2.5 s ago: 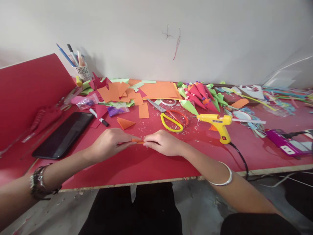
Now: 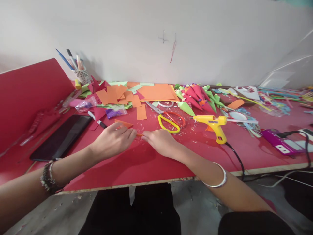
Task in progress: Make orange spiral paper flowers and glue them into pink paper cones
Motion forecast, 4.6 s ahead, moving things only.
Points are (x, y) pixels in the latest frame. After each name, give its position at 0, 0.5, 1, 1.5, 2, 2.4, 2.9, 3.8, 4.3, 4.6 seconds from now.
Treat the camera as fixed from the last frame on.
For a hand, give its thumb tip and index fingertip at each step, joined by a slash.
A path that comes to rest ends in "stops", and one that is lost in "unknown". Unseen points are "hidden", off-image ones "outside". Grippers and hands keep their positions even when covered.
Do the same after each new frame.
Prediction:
orange paper triangle spiral: (139, 135) (140, 137) (138, 136) (111, 114) (114, 116) (116, 117) (118, 118) stops
orange paper triangle spiral: (124, 123) (124, 123) (124, 123) (124, 123) (124, 123) (127, 128) (135, 141) (140, 145) (135, 147) (136, 148)
thin wooden stick: hidden (161, 148) (156, 147) (139, 136) (140, 128) (144, 118) (136, 139) (144, 147) (140, 151) (141, 151)
right hand: (143, 138)/(146, 140) (143, 139)/(148, 150) (145, 142)/(141, 154) (148, 143)/(147, 154) (150, 136)/(142, 141) (152, 128)/(144, 128) (146, 145)/(142, 131) (153, 145)/(151, 146) (147, 149)/(142, 147) (144, 154)/(147, 152)

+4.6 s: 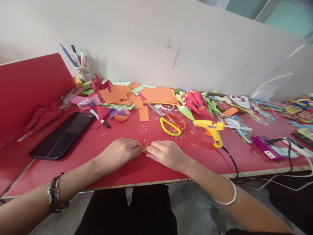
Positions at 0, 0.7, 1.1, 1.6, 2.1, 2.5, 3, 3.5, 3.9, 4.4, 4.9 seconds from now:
orange paper triangle spiral: (142, 148) (142, 148) (143, 147) (143, 148) (143, 139) (144, 128) (139, 129) (138, 127) (139, 129) (142, 132) (146, 131)
thin wooden stick: (144, 151) (144, 151) hidden hidden hidden hidden (137, 133) (137, 133) (141, 133) (146, 133) hidden
left hand: (141, 152)/(138, 152) (142, 150)/(142, 152) (140, 151)/(139, 153) (139, 150)/(139, 150) (136, 140)/(136, 143) (140, 129)/(138, 131) (141, 126)/(132, 136) (142, 128)/(139, 134) (140, 129)/(138, 135) (142, 133)/(144, 133) (142, 133)/(146, 133)
right hand: (148, 154)/(150, 153) (148, 150)/(148, 152) (148, 148)/(147, 150) (149, 149)/(150, 152) (151, 140)/(149, 143) (152, 132)/(150, 134) (150, 132)/(145, 131) (151, 132)/(143, 129) (147, 132)/(147, 133) (147, 135)/(148, 137) (149, 134)/(150, 142)

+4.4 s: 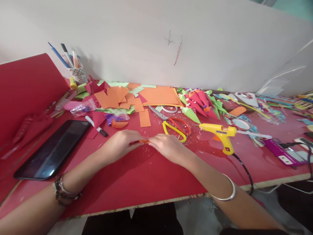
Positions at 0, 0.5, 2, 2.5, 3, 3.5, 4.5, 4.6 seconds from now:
orange paper triangle spiral: (143, 141) (149, 141) (146, 139) (147, 142) (148, 144) (147, 142) (143, 137) (135, 132)
thin wooden stick: (148, 142) hidden hidden hidden hidden hidden (152, 138) (150, 134)
left hand: (143, 144)/(146, 143) (143, 145)/(149, 143) (142, 141)/(141, 147) (144, 144)/(142, 146) (143, 144)/(145, 143) (142, 142)/(146, 140) (135, 137)/(138, 134) (131, 135)/(133, 130)
right hand: (150, 144)/(151, 145) (152, 144)/(153, 153) (151, 142)/(151, 143) (149, 145)/(155, 145) (151, 146)/(158, 155) (149, 144)/(157, 153) (156, 139)/(157, 146) (160, 135)/(160, 142)

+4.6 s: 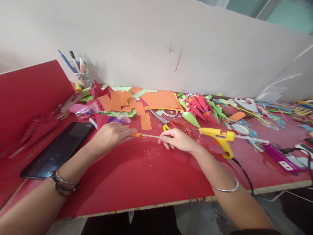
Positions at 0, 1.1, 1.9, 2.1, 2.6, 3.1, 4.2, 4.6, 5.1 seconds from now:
orange paper triangle spiral: (123, 127) (123, 127) (123, 127) (123, 127) (123, 127) (123, 127) (123, 127) (121, 132) (121, 137)
orange paper triangle spiral: (136, 134) (152, 142) (146, 139) (146, 139) (148, 137) (145, 140) (146, 146) stops
thin wooden stick: (152, 136) (157, 119) stops
left hand: (133, 137)/(135, 133) (152, 148)/(153, 148) (147, 143)/(150, 140) (146, 143)/(150, 140) (140, 138)/(145, 135) (142, 143)/(148, 135) (114, 126)/(123, 124) (120, 128)/(121, 126) (121, 134)/(118, 135)
right hand: (161, 138)/(161, 145) (153, 139)/(151, 141) (154, 143)/(151, 144) (156, 141)/(153, 142) (157, 138)/(156, 139) (157, 138)/(155, 139) (155, 144)/(152, 144) (159, 136)/(155, 138) (159, 137)/(156, 139)

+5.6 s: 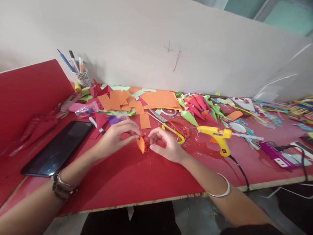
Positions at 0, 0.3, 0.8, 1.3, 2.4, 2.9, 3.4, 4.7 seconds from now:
orange paper triangle spiral: (141, 144) (146, 153) (145, 150) (145, 149) (147, 142) (147, 140) (134, 133) (148, 131)
left hand: (138, 136)/(140, 136) (143, 142)/(147, 144) (145, 144)/(145, 137) (145, 141)/(145, 138) (141, 139)/(144, 133) (140, 136)/(141, 131) (129, 123)/(130, 117) (138, 130)/(139, 127)
right hand: (150, 146)/(149, 138) (147, 152)/(151, 143) (146, 153)/(146, 141) (147, 153)/(148, 140) (152, 144)/(151, 133) (155, 137)/(156, 133) (159, 132)/(159, 130) (158, 134)/(155, 134)

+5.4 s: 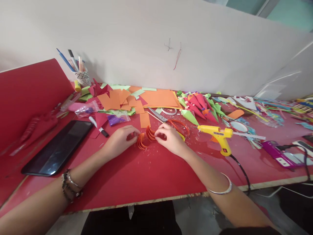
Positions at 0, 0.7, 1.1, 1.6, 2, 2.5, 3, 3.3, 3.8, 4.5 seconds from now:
orange paper triangle spiral: (151, 134) (145, 141) stops
orange paper triangle spiral: (142, 142) (139, 143) (138, 143) (134, 135) (132, 128) (135, 129) (137, 129) stops
yellow hot glue gun: (220, 136) (220, 136) (220, 136) (220, 136) (220, 136) (220, 126) (169, 114) (164, 118) stops
left hand: (138, 137)/(140, 137) (137, 135)/(140, 136) (137, 135)/(140, 136) (131, 128)/(132, 128) (130, 123)/(130, 125) (131, 125)/(132, 126) (134, 127)/(133, 130) stops
right hand: (157, 138)/(155, 138) (152, 143)/(150, 144) (153, 142)/(151, 143) (153, 142)/(150, 140) (203, 144)/(205, 151) (218, 134)/(218, 130) (161, 125)/(168, 127) (163, 127)/(167, 129) (166, 127)/(168, 129) (167, 127)/(167, 125)

